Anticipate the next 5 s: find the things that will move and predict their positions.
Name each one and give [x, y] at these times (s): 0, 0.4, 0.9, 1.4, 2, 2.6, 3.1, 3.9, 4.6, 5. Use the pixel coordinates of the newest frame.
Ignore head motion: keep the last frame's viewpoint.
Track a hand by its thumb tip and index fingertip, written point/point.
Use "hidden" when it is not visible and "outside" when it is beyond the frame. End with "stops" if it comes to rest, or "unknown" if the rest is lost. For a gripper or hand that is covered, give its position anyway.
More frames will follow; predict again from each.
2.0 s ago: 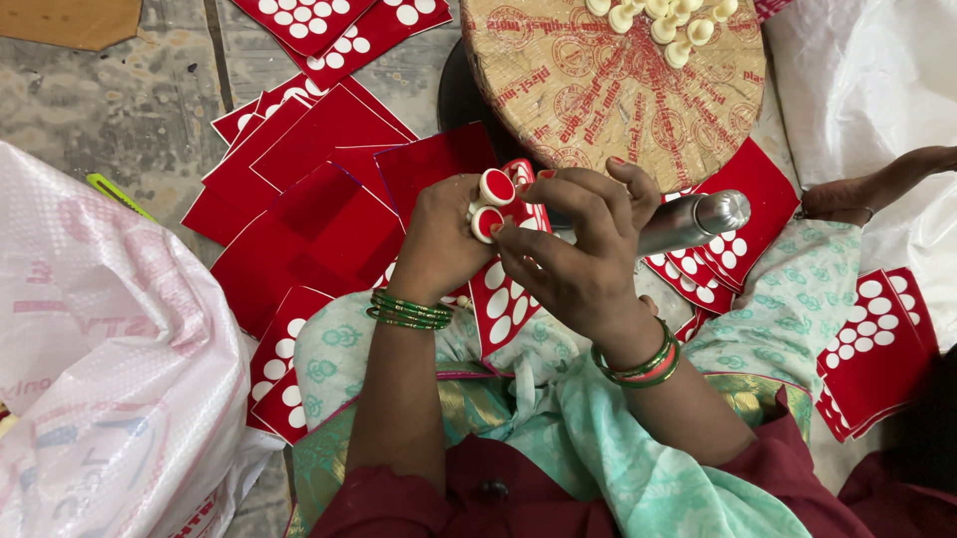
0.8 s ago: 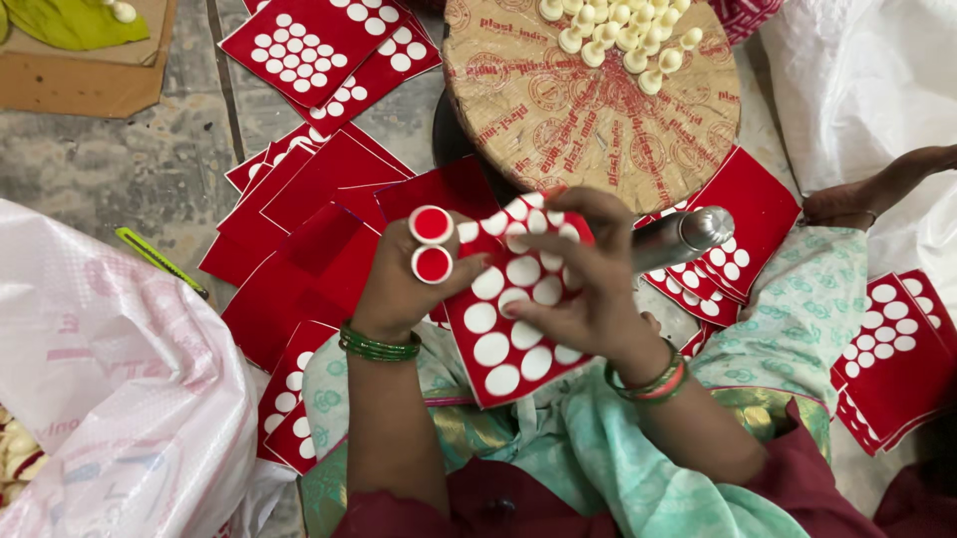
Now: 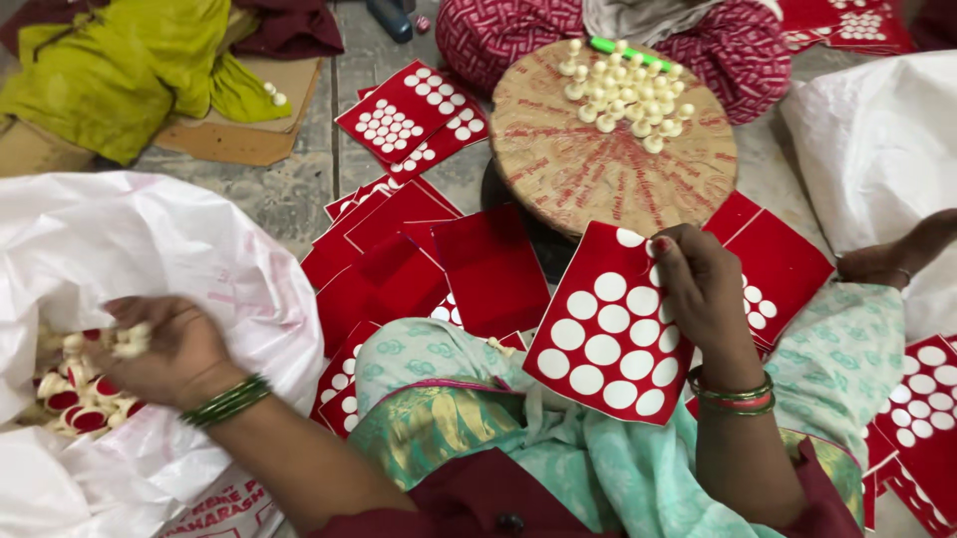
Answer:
red felt sticker sheet with many white circles: [613, 324] [735, 366] [780, 398] [768, 400] [767, 398] [768, 399] [768, 400] [734, 391] [663, 356] [657, 330]
pair of cream chess pieces: hidden hidden hidden [550, 121] [555, 124] [544, 120] [533, 114] [500, 219] [562, 281] [603, 255]
left hand: [67, 336]/[97, 311] [293, 168]/[302, 159] [588, 106]/[581, 71] [544, 133]/[538, 110] [555, 156]/[543, 125] [542, 134]/[539, 114] [526, 128]/[517, 108] [510, 231]/[513, 218] [599, 275]/[609, 254] [641, 261]/[642, 240]
right hand: [662, 243]/[656, 254] [856, 307]/[826, 324] [908, 363]/[871, 379] [892, 357]/[850, 377] [894, 355]/[855, 381] [892, 357]/[852, 377] [890, 357]/[852, 374] [834, 335]/[818, 346] [712, 287]/[714, 291] [704, 247]/[708, 257]

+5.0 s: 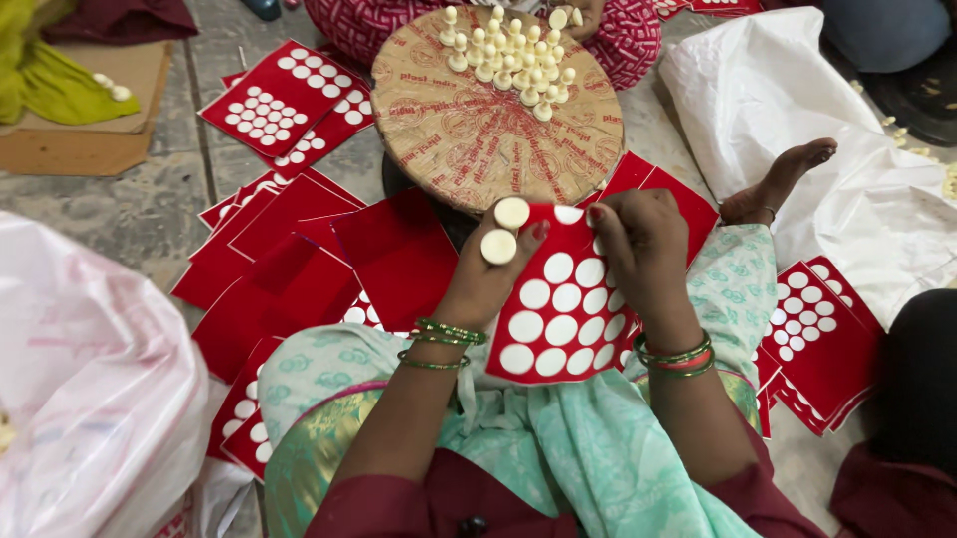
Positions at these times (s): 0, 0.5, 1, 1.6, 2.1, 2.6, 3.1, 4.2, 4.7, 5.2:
red felt sticker sheet with many white circles: [565, 296] [508, 273] [506, 308] [496, 319] [498, 317] [504, 304] [498, 309] [503, 302] [517, 311] [503, 313]
pair of cream chess pieces: [505, 230] [441, 235] [451, 258] [455, 256] [466, 259] [464, 256] [470, 260] [455, 254] [469, 257] [467, 251]
left hand: [541, 231]/[540, 210] [482, 241]/[476, 228] [493, 267]/[484, 247] [492, 263]/[477, 246] [499, 270]/[486, 252] [500, 264]/[488, 252] [504, 271]/[490, 255] [492, 262]/[481, 249] [504, 271]/[494, 261] [486, 262]/[489, 248]
right hand: [596, 210]/[601, 218] [502, 243]/[511, 209] [506, 278]/[499, 242] [502, 280]/[496, 259] [535, 258]/[527, 254] [499, 271]/[504, 259] [487, 274]/[488, 270] [517, 326]/[532, 319] [533, 255]/[533, 242] [452, 327]/[455, 253]

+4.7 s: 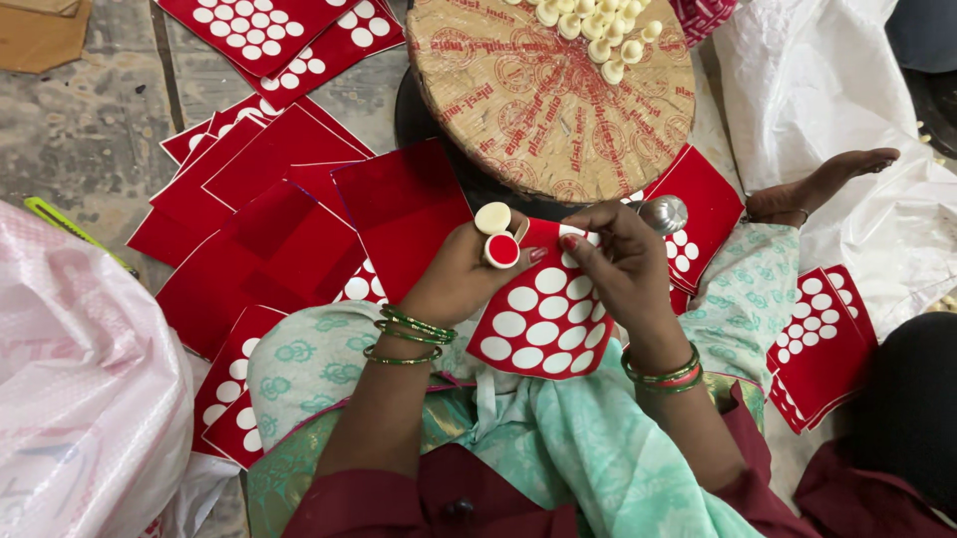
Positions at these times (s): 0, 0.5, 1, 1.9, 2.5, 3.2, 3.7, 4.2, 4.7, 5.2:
red felt sticker sheet with many white circles: [546, 302] [528, 301] [535, 296] [542, 297] [549, 313] [536, 321] [533, 323] [529, 328] stops
pair of cream chess pieces: [498, 235] [494, 226] [498, 229] [496, 233] [515, 260] [522, 265] [532, 270] stops
left hand: [538, 256]/[525, 241] [516, 241]/[519, 224] [523, 245]/[528, 218] [532, 250]/[528, 245] [535, 267]/[540, 243] [539, 265]/[547, 237] [535, 273]/[546, 240] [528, 273]/[544, 243] stops
right hand: [571, 240]/[572, 226] [481, 320]/[495, 236] [491, 341]/[514, 238] [551, 257]/[568, 225] [549, 273]/[553, 241] [568, 260]/[558, 245] [603, 259]/[614, 241] [549, 277]/[563, 268] [551, 275]/[560, 265] [559, 269]/[575, 264]

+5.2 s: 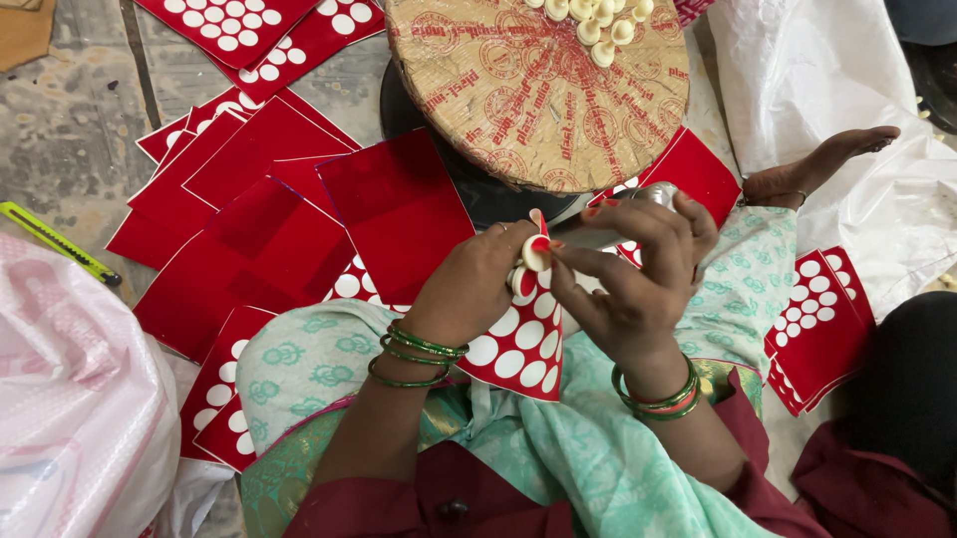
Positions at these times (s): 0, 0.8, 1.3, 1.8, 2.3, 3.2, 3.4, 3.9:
red felt sticker sheet with many white circles: [520, 321] [518, 323] [536, 309] [526, 334] [525, 372] [500, 349] [516, 287] [543, 266]
pair of cream chess pieces: [531, 265] [525, 263] [520, 258] [527, 276] [510, 308] [371, 352] [174, 345] hidden
left hand: [517, 267]/[536, 228] [522, 266]/[532, 231] [536, 260]/[535, 238] [521, 274]/[531, 241] [522, 306]/[524, 291] [429, 329]/[428, 320] [225, 302]/[246, 284] outside
right hand: [551, 260]/[567, 255] [544, 270]/[543, 254] [592, 277]/[616, 254] [534, 263]/[531, 251] [528, 271]/[522, 282] [551, 303]/[538, 255] [585, 264]/[592, 225] [619, 253]/[625, 215]

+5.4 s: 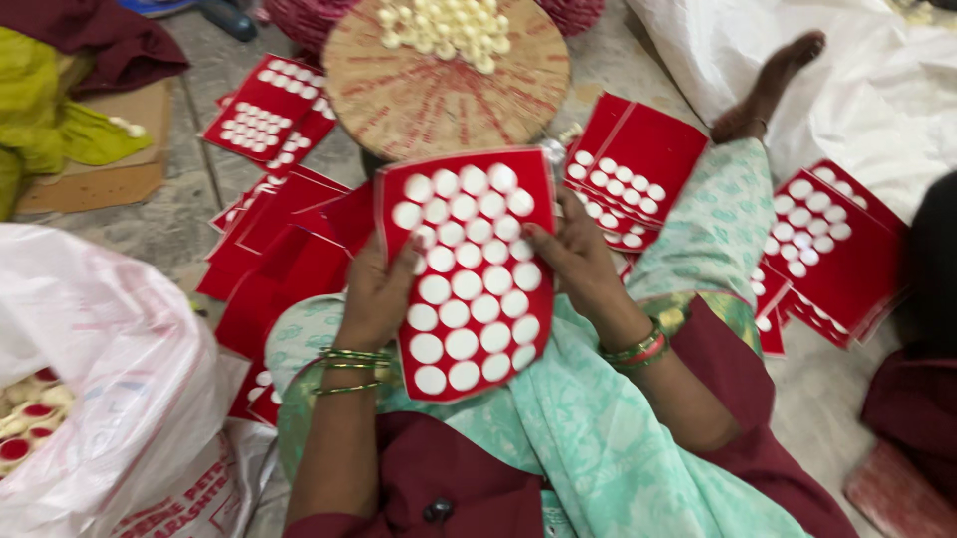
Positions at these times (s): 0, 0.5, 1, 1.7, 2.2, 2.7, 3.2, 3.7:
red felt sticker sheet with many white circles: [467, 272] [695, 162] [829, 292] [781, 318] [782, 319] [784, 321] [784, 321] hidden
red felt sticker sheet with two rows of white circles: [643, 163] [643, 163] [643, 163] [643, 163] [643, 163] [660, 163] [723, 117] [547, 47]
left hand: [416, 239]/[419, 218] [428, 298]/[423, 250] [466, 347]/[467, 314] [464, 352]/[468, 328] [478, 350]/[474, 334] [479, 351]/[481, 335] [489, 341]/[486, 330] [409, 162]/[378, 118]
right hand: [526, 230]/[531, 192] [766, 195]/[812, 176] [867, 319]/[930, 301] [751, 345]/[778, 333] [718, 223]/[735, 205] [643, 221]/[705, 207] [733, 170]/[749, 155] [666, 150]/[686, 110]

